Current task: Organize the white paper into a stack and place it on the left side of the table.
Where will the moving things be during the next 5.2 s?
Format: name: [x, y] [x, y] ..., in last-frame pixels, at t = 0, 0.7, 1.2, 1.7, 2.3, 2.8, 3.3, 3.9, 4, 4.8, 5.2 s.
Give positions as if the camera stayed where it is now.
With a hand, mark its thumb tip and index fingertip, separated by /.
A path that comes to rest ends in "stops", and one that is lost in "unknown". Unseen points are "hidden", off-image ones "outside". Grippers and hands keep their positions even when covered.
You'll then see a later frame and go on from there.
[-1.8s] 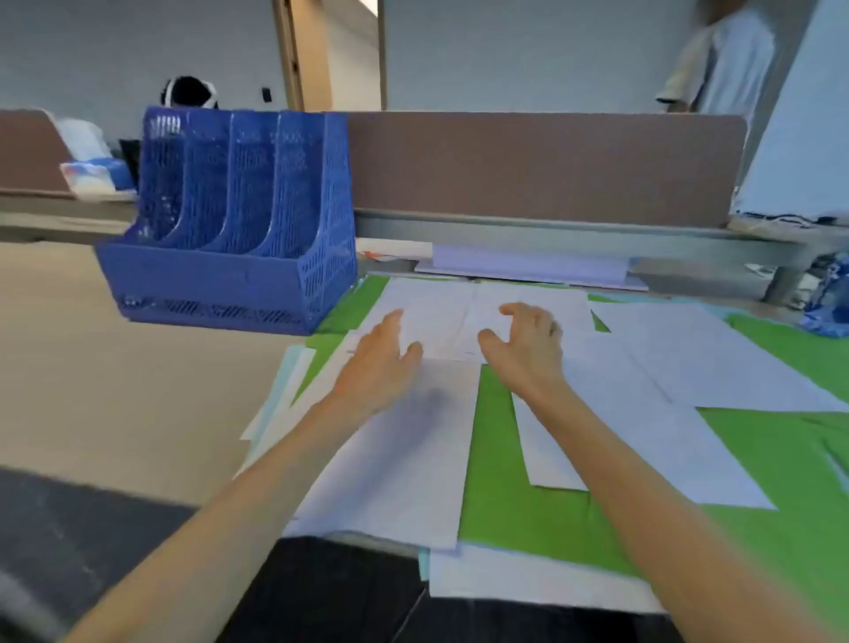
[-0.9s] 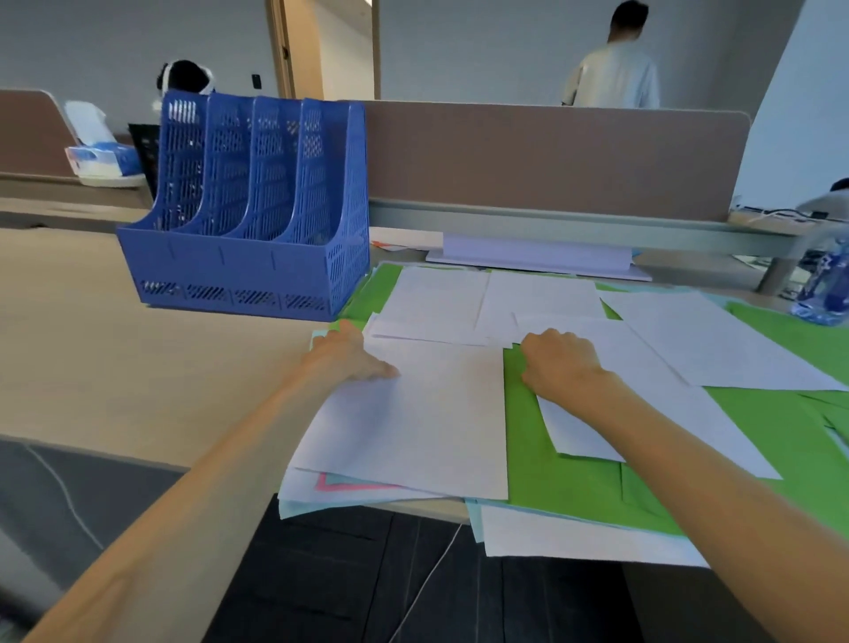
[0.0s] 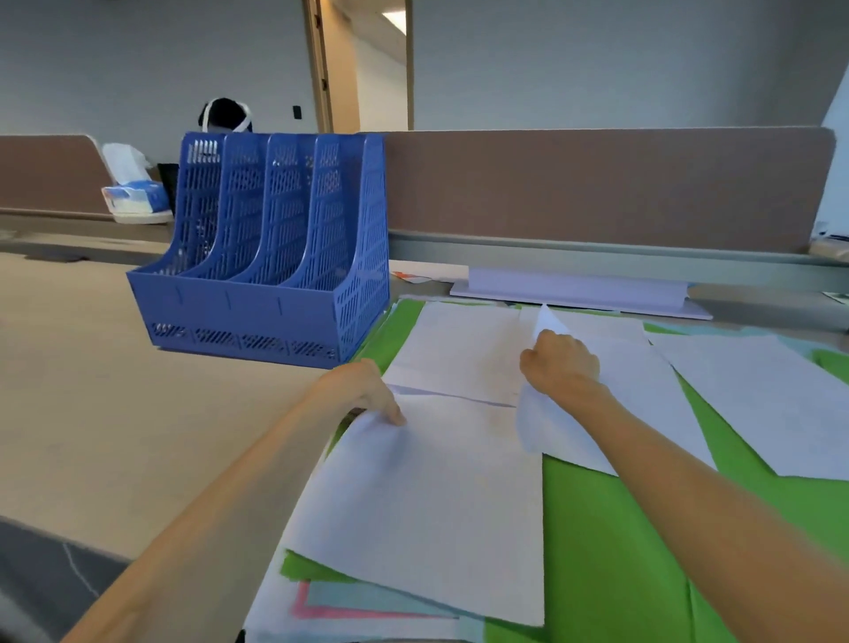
stack of white paper: [471, 431] [458, 391] [466, 410] [470, 409] [477, 424] [487, 425] [480, 381] [481, 211] [479, 238] [489, 316] [518, 267]
left hand: [408, 416]/[373, 402] [391, 322]/[390, 335] [417, 361]/[392, 354] [422, 372]/[398, 358] [414, 377]/[408, 360] [446, 359]/[419, 359] [429, 352]/[429, 338] [385, 186]/[382, 202] [393, 190]/[389, 202] [418, 287]/[407, 270] [450, 274]/[444, 269]
right hand: [539, 349]/[542, 355] [518, 354]/[523, 336] [532, 349]/[531, 338] [552, 348]/[543, 332] [478, 332]/[485, 326] [508, 355]/[533, 361] [520, 332]/[526, 345] [549, 196]/[560, 174] [543, 205]/[563, 183] [549, 279]/[560, 256] [577, 280]/[604, 253]

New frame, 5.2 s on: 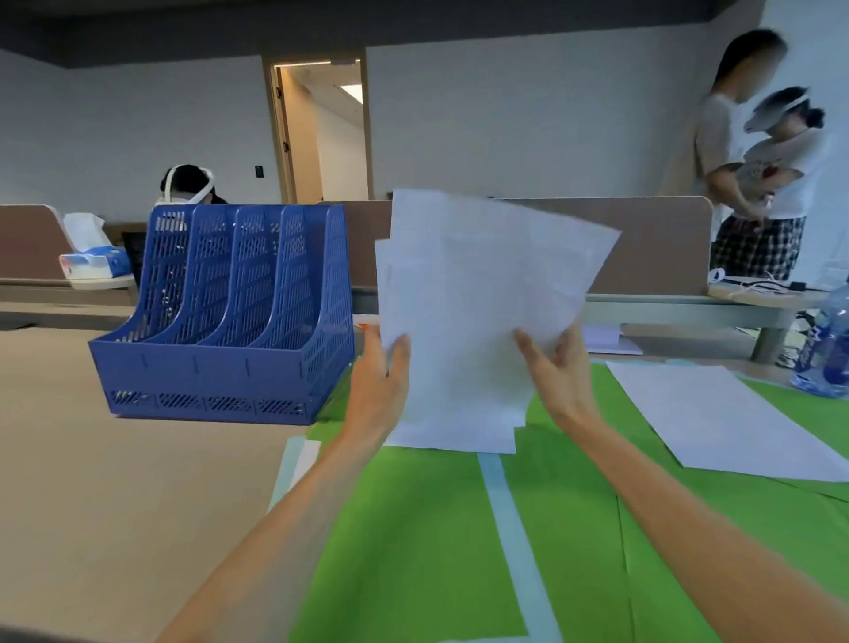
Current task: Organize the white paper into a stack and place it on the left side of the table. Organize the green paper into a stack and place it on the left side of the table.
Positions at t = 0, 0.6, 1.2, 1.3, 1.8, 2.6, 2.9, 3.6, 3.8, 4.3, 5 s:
stack of white paper: [467, 322] [650, 347] [733, 452] [734, 448] [647, 314] [569, 342] [554, 349] [216, 420] [141, 496] [113, 519] [70, 531]
left hand: [407, 332]/[402, 327] [584, 313]/[568, 311] [660, 393]/[628, 386] [659, 397]/[635, 390] [575, 287]/[574, 282] [492, 285]/[488, 305] [485, 365]/[477, 349] [80, 457]/[102, 444] outside outside [248, 488]/[208, 470]
right hand: [517, 331]/[537, 307] [701, 314]/[705, 311] [772, 416]/[776, 417] [767, 410]/[768, 404] [718, 295]/[729, 280] [662, 301]/[660, 318] [611, 376]/[619, 373] [263, 389]/[262, 373] [172, 442]/[189, 418] [149, 472]/[172, 463] [321, 417]/[320, 416]

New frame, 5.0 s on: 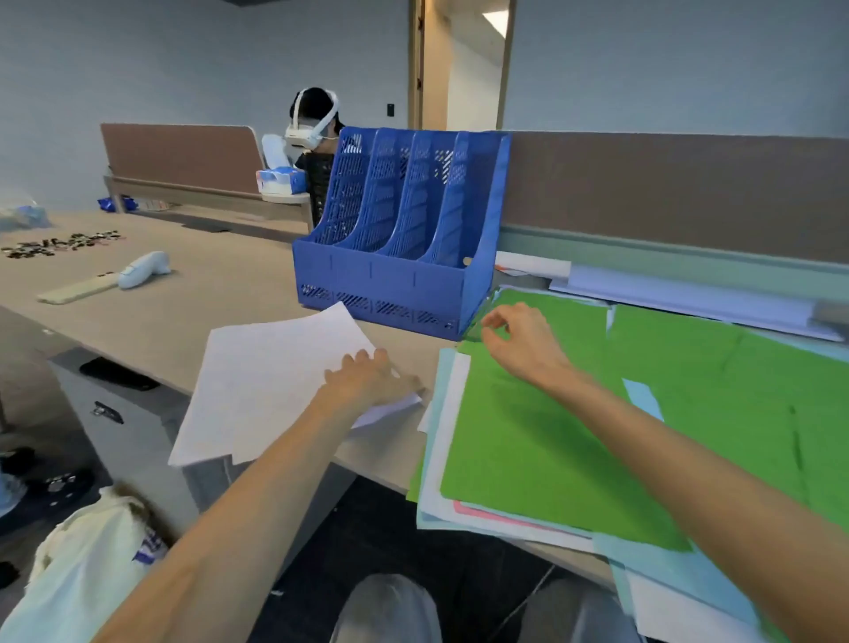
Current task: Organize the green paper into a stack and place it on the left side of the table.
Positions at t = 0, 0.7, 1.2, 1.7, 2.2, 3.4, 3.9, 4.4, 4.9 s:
stack of white paper: [279, 382] [271, 384] [346, 372] stops
stack of green paper: [597, 431] [597, 431] [577, 449] [583, 436] [560, 334] [755, 389] [771, 385] [766, 402] [777, 439]
left hand: [416, 377]/[380, 358] [397, 372]/[379, 352] [496, 366]/[477, 355] [493, 363]/[471, 341] [513, 338]/[495, 311] [634, 337]/[622, 330] [667, 340]/[668, 325] [628, 352]/[619, 339] [639, 367]/[599, 347]
right hand: [484, 331]/[480, 331] [472, 346]/[469, 344] [567, 363]/[568, 352] [632, 381]/[640, 355] [618, 320]/[627, 307] [747, 368]/[794, 364] [723, 366]/[745, 368] [774, 401]/[779, 375] [740, 383]/[743, 401]

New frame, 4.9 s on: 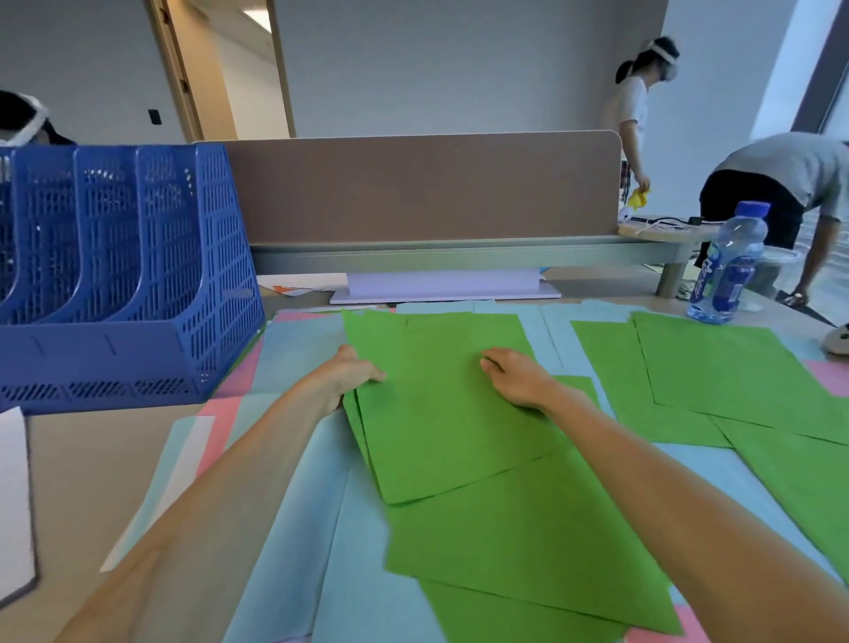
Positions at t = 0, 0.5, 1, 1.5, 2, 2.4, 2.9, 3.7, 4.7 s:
stack of green paper: [471, 437] [463, 442] [455, 430] [439, 439] [422, 421] [419, 426] [429, 412] [425, 401] [375, 292]
left hand: [395, 376]/[365, 363] [388, 373]/[364, 359] [380, 373]/[351, 345] [332, 375]/[329, 365] [333, 346]/[306, 348] [344, 381]/[314, 362] [327, 369]/[315, 356] [366, 351]/[354, 344] [319, 242]/[294, 240]
right hand: [483, 363]/[490, 377] [494, 359]/[494, 365] [484, 360]/[502, 338] [474, 383]/[496, 358] [478, 368]/[499, 347] [507, 360]/[515, 363] [524, 342]/[534, 342] [477, 331]/[500, 322] [443, 230]/[444, 216]

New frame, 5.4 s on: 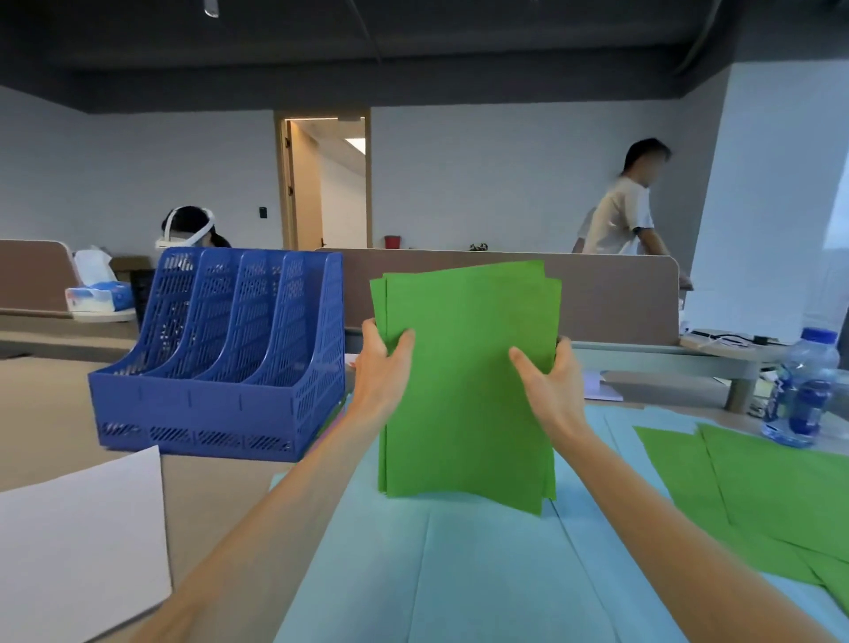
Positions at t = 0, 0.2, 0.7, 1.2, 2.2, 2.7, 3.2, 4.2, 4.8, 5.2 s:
stack of green paper: [467, 384] [467, 378] [469, 387] [206, 460] [96, 564] [132, 561] stops
stack of green paper: [769, 501] [769, 501] [769, 501] [769, 501] [769, 501] [769, 501] [769, 501] [846, 563] outside outside
left hand: [414, 326]/[386, 312] [417, 321]/[400, 306] [410, 403]/[402, 390] [103, 463]/[102, 450] outside [92, 488]/[109, 460] [410, 424]/[416, 410] [709, 477]/[682, 462] [728, 474]/[683, 449] [741, 471]/[724, 466]
right hand: [513, 347]/[533, 329] [515, 342]/[526, 322] [517, 406]/[516, 396] [274, 408]/[267, 399] [175, 493]/[172, 504] [214, 458]/[232, 451] [464, 408]/[461, 398] outside stops

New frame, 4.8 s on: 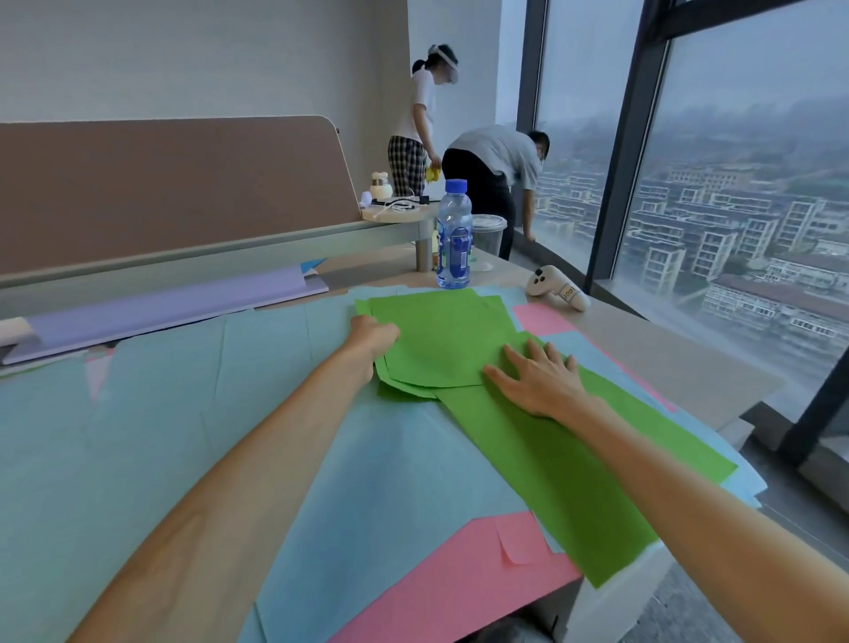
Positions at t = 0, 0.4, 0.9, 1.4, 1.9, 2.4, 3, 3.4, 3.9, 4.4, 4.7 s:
stack of green paper: [478, 384] [481, 385] [486, 383] [495, 390] [505, 393] [511, 384] [510, 378] [447, 386] [268, 429] [104, 485] outside
left hand: [393, 337]/[363, 325] [401, 330]/[395, 329] [402, 347]/[391, 338] [398, 335]/[399, 321] [420, 342]/[421, 327] [417, 338]/[413, 336] [434, 332]/[427, 326] [357, 330]/[353, 322] [133, 417]/[129, 406] [50, 482]/[60, 470] outside
right hand: [487, 367]/[506, 344] [486, 368]/[505, 344] [498, 357]/[518, 347] [522, 356]/[529, 337] [532, 372]/[561, 346] [574, 352]/[571, 339] [544, 333]/[550, 321] [513, 374]/[504, 350] [380, 360]/[375, 346] [242, 382]/[231, 388] [182, 378]/[218, 363]

